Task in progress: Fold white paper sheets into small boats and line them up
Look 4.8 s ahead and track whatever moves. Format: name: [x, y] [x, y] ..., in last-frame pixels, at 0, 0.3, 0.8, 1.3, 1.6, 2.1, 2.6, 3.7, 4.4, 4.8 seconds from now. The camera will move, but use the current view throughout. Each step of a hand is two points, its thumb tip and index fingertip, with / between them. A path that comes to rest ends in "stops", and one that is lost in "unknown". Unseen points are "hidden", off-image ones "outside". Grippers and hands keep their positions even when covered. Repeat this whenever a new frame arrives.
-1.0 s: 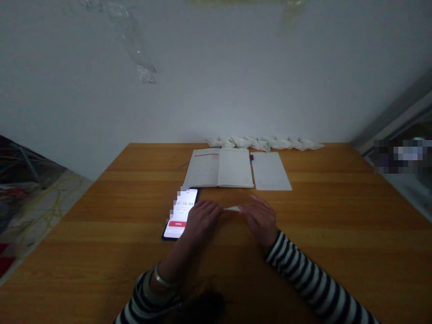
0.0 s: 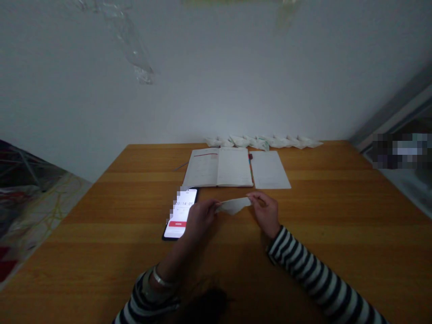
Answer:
folded white paper: [234, 205] [236, 211] [235, 207] [240, 203] [234, 202] [226, 200] [234, 204] [240, 206] [227, 204] [228, 199]
left hand: [216, 204]/[220, 207] [226, 207]/[222, 216] [231, 210]/[228, 208] [232, 217]/[235, 198] [228, 216]/[236, 201] [228, 204]/[227, 197] [232, 207]/[237, 208] [234, 213]/[227, 196] [221, 201]/[223, 194] [230, 207]/[227, 201]
right hand: [250, 196]/[247, 198] [248, 197]/[250, 188] [238, 203]/[239, 199] [241, 199]/[242, 204] [242, 202]/[236, 196] [238, 203]/[236, 202] [239, 204]/[237, 187] [233, 210]/[229, 198] [233, 214]/[229, 195] [236, 205]/[233, 190]

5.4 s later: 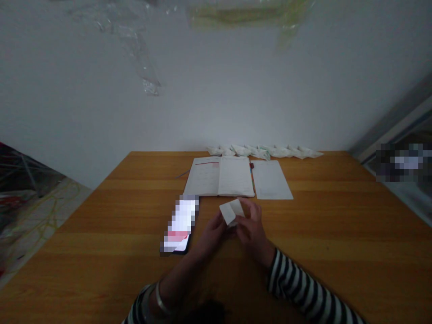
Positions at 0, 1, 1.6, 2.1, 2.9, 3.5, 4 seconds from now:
folded white paper: [232, 212] [236, 220] [232, 235] [234, 232] [234, 227] [236, 214] [231, 218]
right hand: [239, 226]/[229, 220] [232, 223]/[234, 227] [238, 231]/[230, 223] [243, 231]/[235, 224] [232, 227]/[227, 217] [237, 216]/[239, 225] [240, 213]/[239, 227]

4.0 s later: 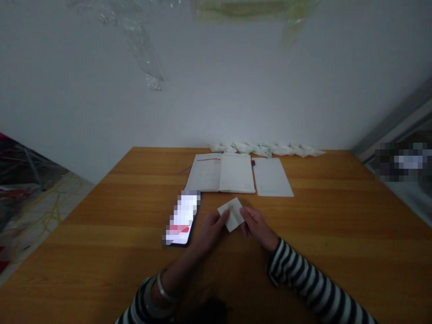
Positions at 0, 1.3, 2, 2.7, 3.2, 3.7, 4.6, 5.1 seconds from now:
left hand: [231, 210]/[231, 229] [230, 216]/[233, 206] [227, 215]/[228, 210] [224, 211]/[225, 205] [224, 206]/[221, 213] [222, 205]/[220, 203] [225, 208]/[228, 205] [221, 206]/[223, 202]
right hand: [241, 208]/[239, 222] [239, 217]/[235, 198] [236, 216]/[236, 213] [241, 210]/[245, 213] [240, 211]/[247, 218] [238, 210]/[246, 217] [240, 210]/[247, 216] [240, 208]/[243, 209]

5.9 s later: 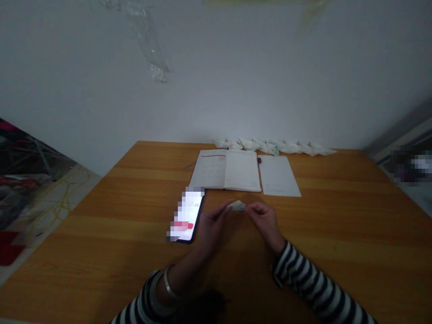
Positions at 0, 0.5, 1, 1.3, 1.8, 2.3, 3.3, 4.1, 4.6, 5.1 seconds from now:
folded white paper: [236, 206] [236, 211] [234, 212] [239, 216] [241, 219] [238, 220] [240, 224] [243, 206] [236, 218] [239, 209]
left hand: [230, 208]/[232, 202] [230, 206]/[235, 203] [228, 205]/[233, 204] [232, 208]/[236, 207] [233, 211]/[234, 205] [237, 213]/[235, 215] [236, 213]/[236, 226] [237, 213]/[232, 193] [233, 210]/[233, 204] [230, 205]/[231, 203]
right hand: [244, 208]/[245, 211] [245, 205]/[248, 211] [243, 208]/[244, 201] [241, 211]/[234, 210] [238, 216]/[233, 205] [240, 214]/[233, 202] [241, 218]/[237, 198] [253, 203]/[247, 191] [241, 214]/[235, 204] [248, 213]/[245, 212]

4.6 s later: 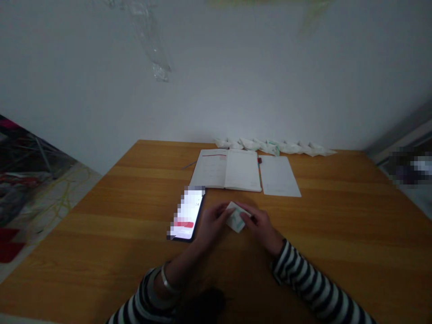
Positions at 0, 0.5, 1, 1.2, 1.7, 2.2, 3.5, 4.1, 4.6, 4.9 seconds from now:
folded white paper: [236, 217] [240, 208] [230, 211] [236, 207] [232, 210] [237, 204] [237, 203] [237, 207] stops
left hand: [233, 209]/[233, 203] [231, 204]/[231, 202] [226, 203]/[226, 194] [229, 207]/[232, 207] [226, 208]/[231, 205] [235, 211]/[237, 217] [230, 205]/[221, 206] [236, 209]/[239, 211] [234, 207]/[237, 215] [233, 206]/[234, 215]
right hand: [242, 213]/[235, 203] [248, 212]/[245, 212] [240, 218]/[231, 213] [244, 211]/[239, 210] [243, 211]/[239, 208] [245, 209]/[246, 212] [245, 208]/[249, 215] [244, 208]/[251, 211] [242, 213]/[244, 208] [242, 210]/[243, 207]

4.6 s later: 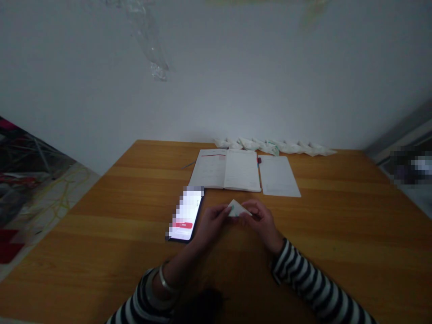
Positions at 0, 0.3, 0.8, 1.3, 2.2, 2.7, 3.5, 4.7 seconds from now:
folded white paper: [236, 210] [235, 210] [235, 218] [238, 221] [241, 213] [237, 209] [242, 211] [241, 211]
left hand: [234, 208]/[237, 215] [233, 207]/[233, 215] [232, 209]/[230, 221] [234, 219]/[234, 227] [237, 225]/[237, 220] [225, 213]/[227, 221] [241, 224]/[245, 209] [239, 216]/[246, 209]
right hand: [241, 214]/[244, 208] [241, 211]/[242, 207] [235, 227]/[233, 204] unknown

